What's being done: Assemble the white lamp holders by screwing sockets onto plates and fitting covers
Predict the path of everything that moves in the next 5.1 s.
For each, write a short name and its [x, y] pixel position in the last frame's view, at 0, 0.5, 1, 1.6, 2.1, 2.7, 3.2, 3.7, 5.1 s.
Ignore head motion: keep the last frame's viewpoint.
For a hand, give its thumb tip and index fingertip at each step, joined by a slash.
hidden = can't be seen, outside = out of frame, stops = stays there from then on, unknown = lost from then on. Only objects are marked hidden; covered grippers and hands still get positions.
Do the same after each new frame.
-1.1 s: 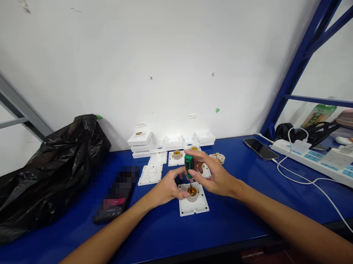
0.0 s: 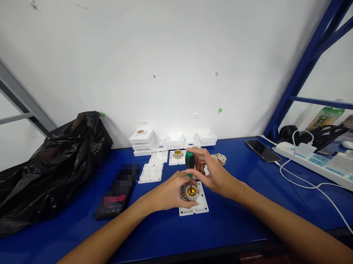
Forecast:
green and black screwdriver: [190, 164] [211, 141] [200, 155] [204, 151] [199, 152] [207, 143] [204, 143] [203, 142] [222, 133]
white plate with brass socket: [194, 199] [176, 188] [178, 172] stops
square white base plate: [151, 172] [151, 172] [151, 172] [151, 172] [151, 172] [151, 172] [151, 172] [151, 172] [166, 217]
left hand: [197, 208]/[196, 191] [181, 194]/[182, 184] [180, 177]/[183, 165] [183, 176]/[184, 165] [184, 176]/[185, 166] [183, 172]/[184, 161] [183, 171]/[183, 161] [183, 172]/[183, 162] [165, 227]/[181, 208]
right hand: [188, 172]/[185, 151] [209, 144]/[216, 127] [195, 158]/[195, 142] [200, 153]/[201, 139] [196, 156]/[196, 140] [205, 146]/[210, 131] [201, 146]/[203, 134] [204, 145]/[201, 133] [218, 134]/[221, 123]

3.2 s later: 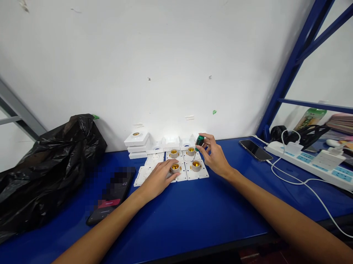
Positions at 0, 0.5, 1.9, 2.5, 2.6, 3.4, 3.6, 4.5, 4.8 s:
green and black screwdriver: [199, 144] [198, 143] [216, 135] [216, 134] [214, 136] [216, 135] [215, 135] [221, 133] [218, 134]
white plate with brass socket: [176, 170] [176, 171] [176, 172] [180, 173] [178, 176] [150, 178] stops
white plate with brass socket: [196, 169] [196, 169] [196, 169] [196, 169] [196, 169] [200, 170] [190, 175] [172, 175] [172, 175]
square white base plate: [143, 175] [143, 175] [162, 219] [198, 202] [198, 202] [198, 202] [198, 202] [202, 184] [196, 176]
left hand: [179, 173]/[180, 162] [179, 174]/[180, 164] [162, 229]/[177, 209] [185, 170]/[184, 170] [179, 171]/[178, 174] [201, 168]/[203, 167] [190, 170]/[192, 172] [208, 197]/[209, 182] [202, 186]/[202, 175]
right hand: [197, 147]/[198, 136] [199, 146]/[197, 135] [213, 135]/[216, 124] [212, 135]/[215, 126] [211, 136]/[214, 126] [212, 136]/[214, 127] [211, 136]/[214, 127] [216, 134]/[219, 124] [214, 134]/[217, 124]

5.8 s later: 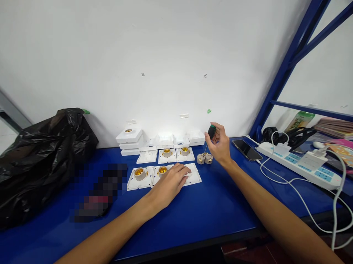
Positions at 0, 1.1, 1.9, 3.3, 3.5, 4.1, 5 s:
green and black screwdriver: [211, 134] [207, 137] [203, 140] stops
round ceramic brass socket: [201, 158] [201, 158] [201, 158] [188, 167] [188, 172] stops
left hand: [187, 176]/[192, 176] [188, 176]/[194, 176] [190, 176]/[194, 176] [188, 171]/[189, 166] [189, 177]/[191, 171] [188, 178]/[194, 171] [190, 178]/[190, 173]
right hand: [206, 134]/[209, 124] [201, 138]/[203, 128] [198, 141]/[199, 132] [201, 137]/[206, 129] [197, 140]/[201, 131] stops

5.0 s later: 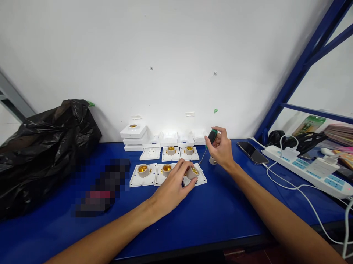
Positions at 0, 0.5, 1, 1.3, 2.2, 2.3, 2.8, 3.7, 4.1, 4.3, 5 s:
green and black screwdriver: [211, 139] [211, 139] [213, 138] [213, 139] [208, 141] [207, 141] [208, 141] [208, 141] [209, 141] [209, 140] [205, 147]
square white base plate: [195, 175] [195, 175] [195, 175] [195, 175] [195, 175] [195, 175] [194, 184] [194, 185] [195, 188] [197, 190] [195, 186]
round ceramic brass socket: [192, 173] [193, 175] [192, 175] [192, 175] [193, 171] [193, 170] [195, 177] [193, 179] [194, 181] [197, 183] [192, 180]
left hand: [195, 178]/[196, 172] [196, 180]/[195, 175] [195, 181]/[196, 176] [196, 180]/[195, 175] [194, 174]/[197, 166] [194, 174]/[198, 166] [195, 179]/[200, 173] [190, 181]/[200, 176] [190, 189]/[200, 176] [198, 193]/[203, 177] [197, 189]/[198, 177]
right hand: [206, 138]/[210, 130] [205, 138]/[209, 130] [208, 137]/[213, 129] [208, 138]/[211, 130] [202, 140]/[206, 132] [202, 141]/[206, 132] [202, 140]/[206, 132] [202, 141]/[206, 131] [203, 140]/[206, 132] [203, 140]/[207, 131] [199, 146]/[202, 137]

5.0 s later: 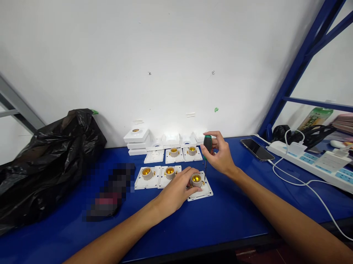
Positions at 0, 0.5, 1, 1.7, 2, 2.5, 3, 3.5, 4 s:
left hand: [202, 190]/[202, 177] [203, 189]/[204, 178] [203, 187]/[206, 177] [201, 191]/[204, 176] [199, 188]/[204, 177] [199, 187]/[201, 176] [201, 182]/[201, 177] [203, 187]/[201, 179] [204, 191]/[202, 181]
right hand: [201, 147]/[203, 137] [198, 149]/[200, 140] [197, 151]/[198, 141] [197, 151]/[199, 141] [198, 150]/[200, 140] [202, 146]/[205, 136] [203, 145]/[208, 135] [205, 142]/[210, 132] [202, 145]/[205, 134]

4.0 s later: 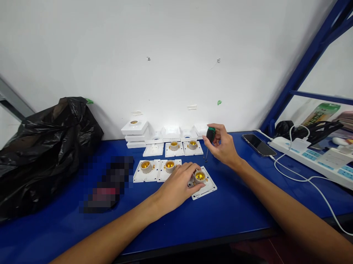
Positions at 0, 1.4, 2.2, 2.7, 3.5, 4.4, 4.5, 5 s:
green and black screwdriver: [210, 138] [216, 135] [216, 135] [217, 143] [219, 141] [205, 153] stops
left hand: [204, 185]/[202, 175] [200, 171]/[201, 167] [200, 169]/[200, 174] [197, 170]/[197, 175] [205, 182]/[198, 174] [205, 186]/[198, 178] stops
right hand: [203, 139]/[207, 127] [213, 131]/[219, 121] [211, 133]/[220, 122] [207, 146]/[221, 130] [210, 142]/[223, 127] [198, 153]/[202, 141] stops

